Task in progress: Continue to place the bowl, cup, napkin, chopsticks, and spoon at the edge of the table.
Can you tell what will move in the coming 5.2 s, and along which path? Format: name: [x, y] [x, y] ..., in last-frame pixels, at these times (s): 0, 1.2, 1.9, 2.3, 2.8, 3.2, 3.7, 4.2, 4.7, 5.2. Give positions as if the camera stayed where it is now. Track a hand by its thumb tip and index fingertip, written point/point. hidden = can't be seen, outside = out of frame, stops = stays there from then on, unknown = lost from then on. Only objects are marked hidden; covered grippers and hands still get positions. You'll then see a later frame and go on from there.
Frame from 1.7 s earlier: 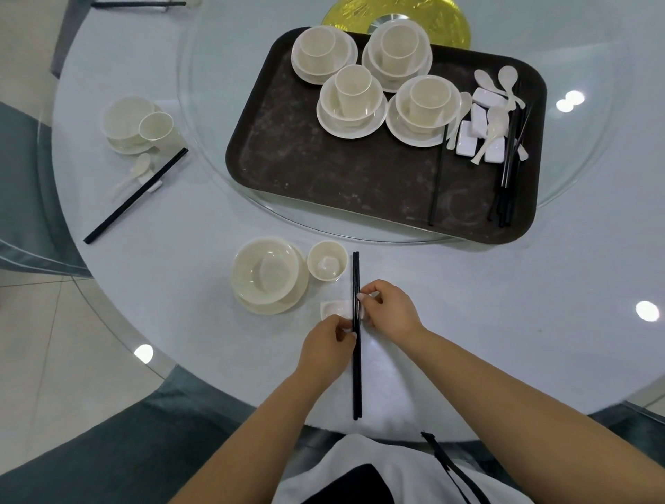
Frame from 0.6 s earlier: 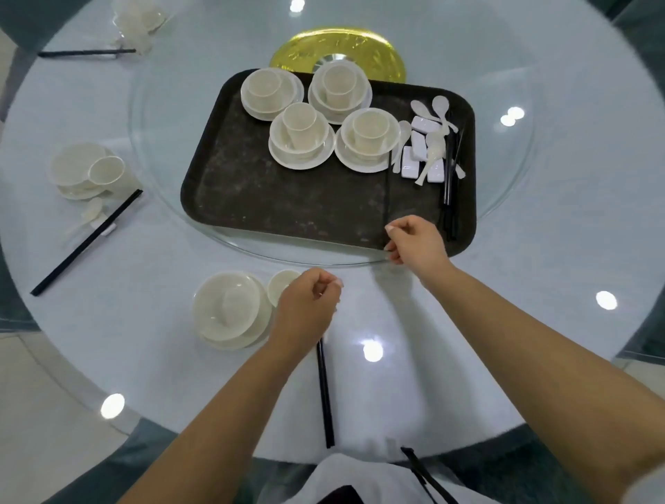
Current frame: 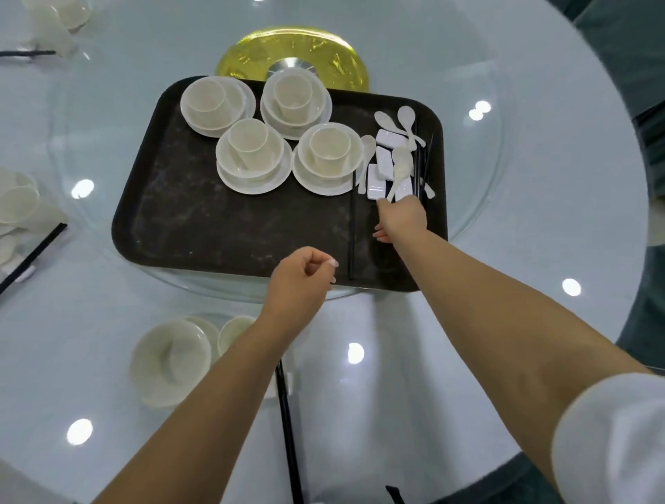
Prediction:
white soup spoon: [399, 171] [275, 349] [246, 426] [253, 408] [254, 404] [253, 401] [252, 400] hidden hidden hidden
dark brown serving tray: [286, 183] [286, 183] [286, 183] [286, 183] [286, 183] [286, 183] [286, 183] [297, 185] [297, 179] [317, 181]
left hand: [328, 260]/[334, 266] [286, 365]/[296, 378] [250, 432]/[257, 438] [250, 418]/[260, 424] [250, 415]/[259, 426] [247, 414]/[256, 426] [247, 417]/[249, 424] [235, 390]/[224, 382] [255, 383]/[251, 375] [257, 395]/[258, 384]
right hand: [384, 200]/[386, 214] [283, 395]/[301, 401] [264, 453]/[277, 454] [298, 414]/[289, 400] [298, 412]/[292, 395] [302, 408]/[297, 392] [308, 395]/[302, 381] [347, 320]/[357, 276] [362, 321]/[367, 273] [377, 343]/[401, 297]

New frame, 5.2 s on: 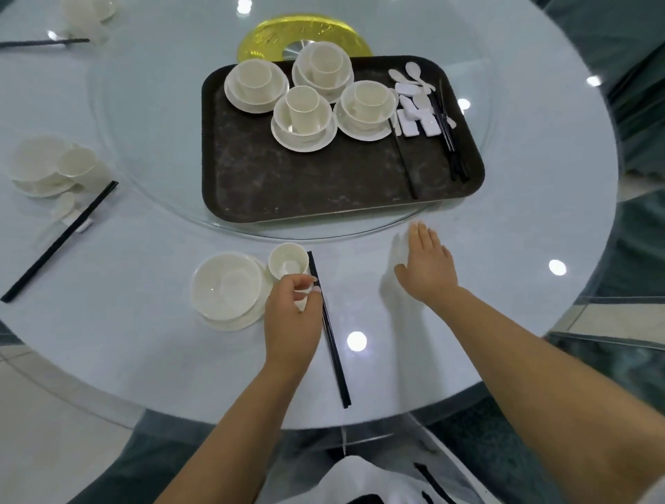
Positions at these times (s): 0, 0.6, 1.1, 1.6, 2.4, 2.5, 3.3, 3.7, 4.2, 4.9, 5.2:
glass turntable with gold hub: [303, 54] [307, 53] [307, 53] [307, 53] [307, 53] [307, 53] [307, 53] [307, 53] [317, 50] stops
dark brown serving tray: [335, 139] [351, 129] [351, 129] [351, 129] [351, 129] [351, 129] [351, 129] [351, 129] [373, 125] [383, 125] [387, 124]
left hand: [313, 288]/[314, 277] [388, 311]/[391, 305] [553, 405]/[555, 398] [607, 404]/[614, 405] outside outside [600, 229]/[599, 231] [556, 245]/[560, 242] [513, 199]/[511, 201] [479, 166]/[476, 167] [470, 168]/[434, 165]
right hand: [400, 263]/[418, 222] [451, 322]/[466, 286] [563, 384]/[549, 337] [644, 400]/[619, 357] outside outside [626, 218]/[595, 205] [527, 197]/[501, 187] [469, 191]/[438, 176] [480, 169]/[457, 164] [452, 126]/[439, 129]

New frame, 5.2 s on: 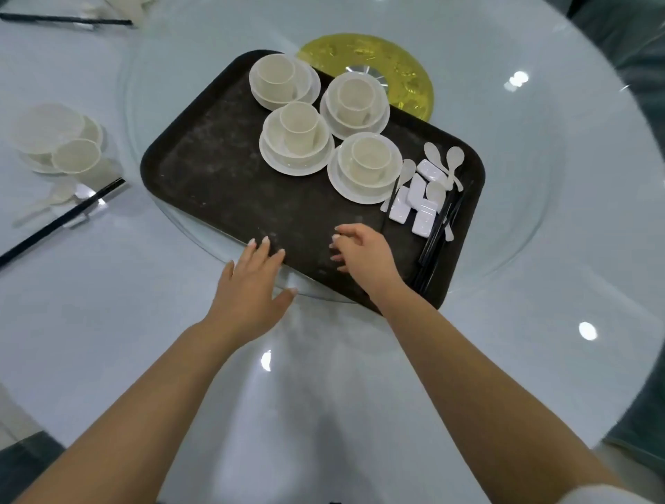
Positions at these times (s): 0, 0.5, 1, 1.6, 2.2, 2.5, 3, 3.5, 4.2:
dark brown serving tray: [316, 181] [330, 184] [336, 185] stops
small white plate: [363, 174] [375, 174] [362, 195] [273, 251] [213, 355] [209, 351] [204, 346] [205, 348] [213, 344]
small white bowl: [369, 162] [382, 163] [368, 184] [277, 239] [211, 346] [207, 344] [198, 339] [200, 339] [207, 335]
white teacup: [370, 158] [383, 160] [370, 179] [281, 228] [206, 338] [204, 337] [195, 336] [207, 321] [272, 324]
left hand: [296, 283]/[281, 244] [303, 295]/[291, 241] [302, 296]/[293, 242] [211, 253]/[232, 258] [145, 352]/[177, 364] [149, 352]/[172, 361] [162, 360]/[169, 346] [164, 358]/[172, 346] [178, 349]/[176, 365]
right hand: [337, 236]/[337, 231] [366, 207]/[358, 208] [365, 227]/[356, 229] [307, 281]/[308, 291] [254, 369]/[253, 383] [245, 374]/[249, 387] [195, 363]/[232, 301] [195, 334]/[229, 297] [258, 336]/[285, 304]

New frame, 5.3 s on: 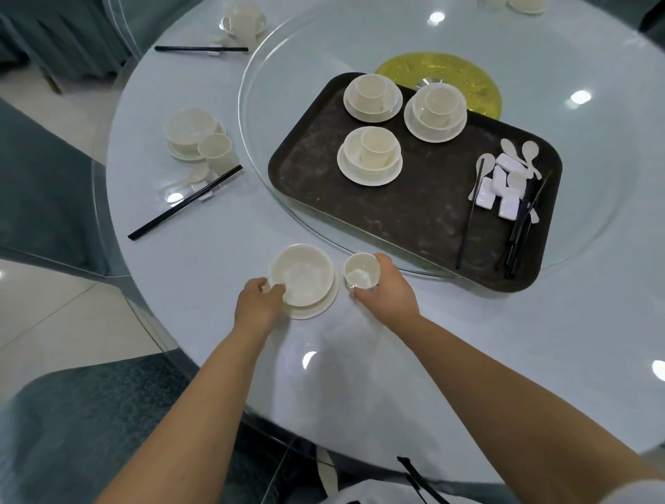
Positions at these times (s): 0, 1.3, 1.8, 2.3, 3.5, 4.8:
white chopstick rest: [486, 193] [491, 190] [485, 190] [479, 215] [367, 326] [363, 315]
left hand: [279, 282]/[264, 278] [390, 223]/[397, 220] [390, 227]/[397, 225] [387, 248]/[392, 243] [354, 337]/[354, 325] [282, 323]/[290, 334]
right hand: [348, 286]/[368, 260] [489, 202]/[492, 205] [484, 206]/[484, 212] [480, 226]/[475, 233] [380, 319]/[379, 322] [365, 308]/[380, 287]

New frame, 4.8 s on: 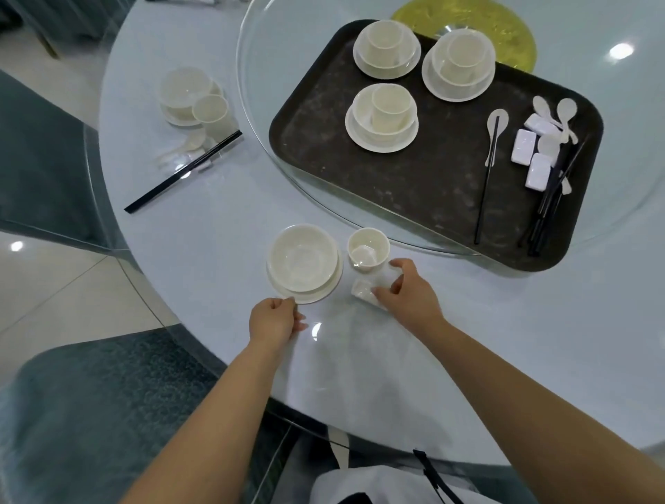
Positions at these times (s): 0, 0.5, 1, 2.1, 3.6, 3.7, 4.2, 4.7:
black chopstick: [487, 181] [487, 181] [487, 181] [489, 182] [440, 178] [440, 178] [437, 198] [410, 253]
black chopstick: hidden hidden hidden hidden [559, 178] [557, 180] [526, 200] [415, 247]
left hand: [286, 301]/[294, 312] [280, 303]/[287, 312] [281, 314]/[278, 307] [394, 232]/[405, 228] [432, 216]/[444, 225] [431, 218]/[443, 226] [435, 233]/[448, 239] [420, 269]/[433, 266]
right hand: [373, 286]/[390, 265] [379, 301]/[377, 281] [378, 299]/[371, 280] [477, 215]/[483, 221] [541, 205]/[553, 208] [544, 206]/[556, 204] [500, 240]/[506, 242] [413, 310]/[420, 310]

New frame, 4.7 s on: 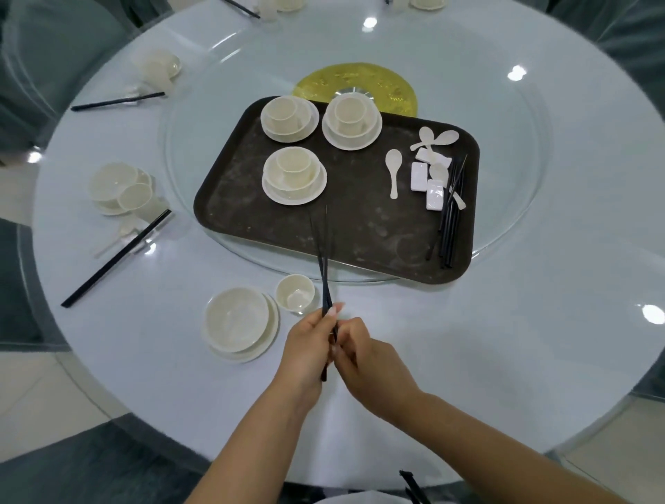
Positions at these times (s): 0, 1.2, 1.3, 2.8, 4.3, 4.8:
black chopstick: [325, 291] [249, 353] [261, 345] [306, 378] [308, 382] [305, 389]
black chopstick: [324, 286] [243, 359] [256, 350] [310, 377] [312, 382] [309, 390]
left hand: [333, 305]/[345, 299] [262, 364]/[283, 373] [266, 365]/[279, 375] [305, 419]/[307, 412] [306, 412]/[307, 386] [283, 410]/[282, 391]
right hand: [332, 344]/[340, 342] [271, 332]/[270, 354] [281, 326]/[280, 351] [317, 368]/[318, 377] [318, 373]/[328, 376] [319, 376]/[332, 379]

